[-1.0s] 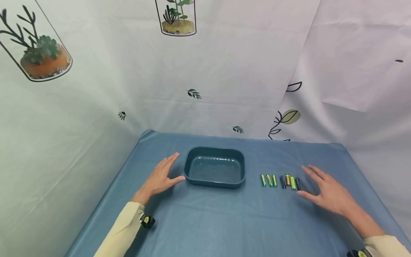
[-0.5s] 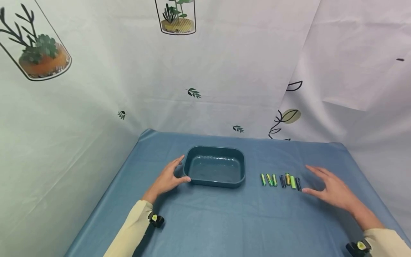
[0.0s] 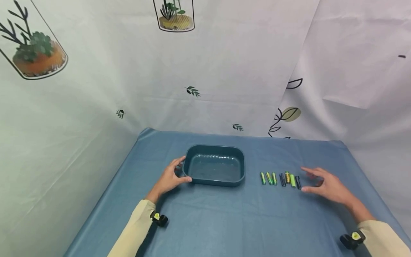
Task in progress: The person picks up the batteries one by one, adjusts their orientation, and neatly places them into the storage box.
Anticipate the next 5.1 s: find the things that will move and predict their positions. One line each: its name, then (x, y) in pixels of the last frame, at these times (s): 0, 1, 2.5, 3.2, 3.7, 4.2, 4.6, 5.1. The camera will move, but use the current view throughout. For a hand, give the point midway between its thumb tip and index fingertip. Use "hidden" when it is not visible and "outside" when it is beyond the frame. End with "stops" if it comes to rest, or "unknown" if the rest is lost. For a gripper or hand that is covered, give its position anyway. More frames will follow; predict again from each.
dark blue battery: (298, 182) (298, 182) (299, 174) (283, 161) (266, 154) (250, 149) (237, 148) (224, 150)
right hand: (302, 181) (298, 184) (299, 177) (282, 164) (265, 157) (248, 152) (234, 150) (220, 151)

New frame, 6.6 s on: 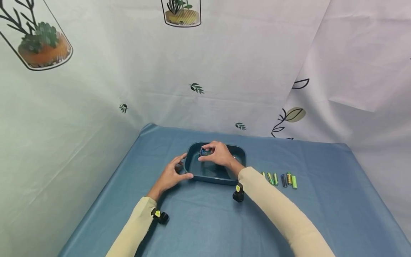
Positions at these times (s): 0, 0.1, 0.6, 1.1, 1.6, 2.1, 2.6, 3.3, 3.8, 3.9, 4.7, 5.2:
dark blue battery: (201, 153) (200, 153) (198, 153) (197, 155) (196, 158) (197, 160) (197, 162) (194, 162) stops
right hand: (197, 154) (196, 155) (194, 155) (192, 157) (192, 160) (192, 162) (192, 163) (192, 161) (201, 151) (205, 149) (259, 152) (288, 160)

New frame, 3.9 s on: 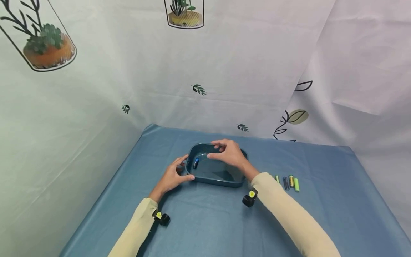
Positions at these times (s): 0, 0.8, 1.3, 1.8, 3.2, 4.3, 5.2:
lime green battery: (297, 184) (297, 184) (297, 184) (297, 184) (296, 184) (298, 184) (297, 173)
right hand: (207, 150) (262, 154) (290, 162) (298, 174) (295, 185) (295, 187) (296, 175)

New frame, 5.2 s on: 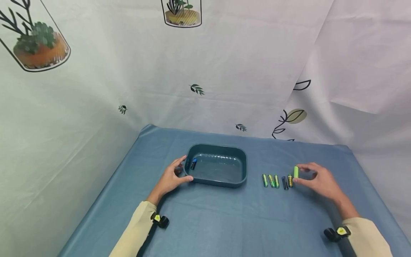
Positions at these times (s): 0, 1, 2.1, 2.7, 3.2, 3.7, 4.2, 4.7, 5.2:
lime green battery: (296, 173) (274, 157) (247, 150) (234, 149) (226, 150) (218, 151) (210, 152) (205, 154) (201, 155)
right hand: (295, 175) (273, 159) (244, 152) (231, 151) (222, 152) (214, 154) (206, 154) (200, 156) (197, 157)

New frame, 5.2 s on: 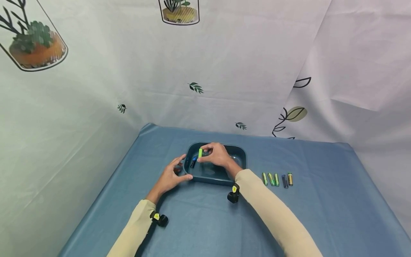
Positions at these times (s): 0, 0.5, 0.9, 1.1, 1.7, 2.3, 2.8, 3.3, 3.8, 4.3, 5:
lime green battery: (200, 153) (198, 155) (198, 157) (198, 159) (197, 161) stops
right hand: (196, 155) (193, 158) (193, 159) (193, 161) (192, 163) (192, 164) (193, 161) (201, 151) (236, 145) (277, 151) (294, 167)

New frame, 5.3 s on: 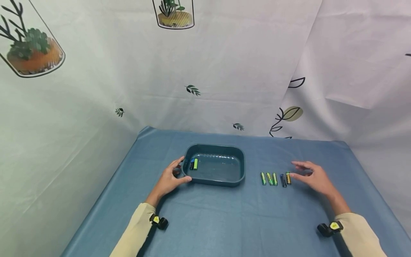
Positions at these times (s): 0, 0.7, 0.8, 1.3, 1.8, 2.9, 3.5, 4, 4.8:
gold battery with green tip: (288, 178) (288, 178) (288, 178) (289, 178) (289, 178) (290, 171) (283, 161) (268, 153) (243, 148)
right hand: (291, 170) (290, 176) (290, 177) (288, 179) (288, 180) (290, 172) (282, 163) (267, 155) (241, 150)

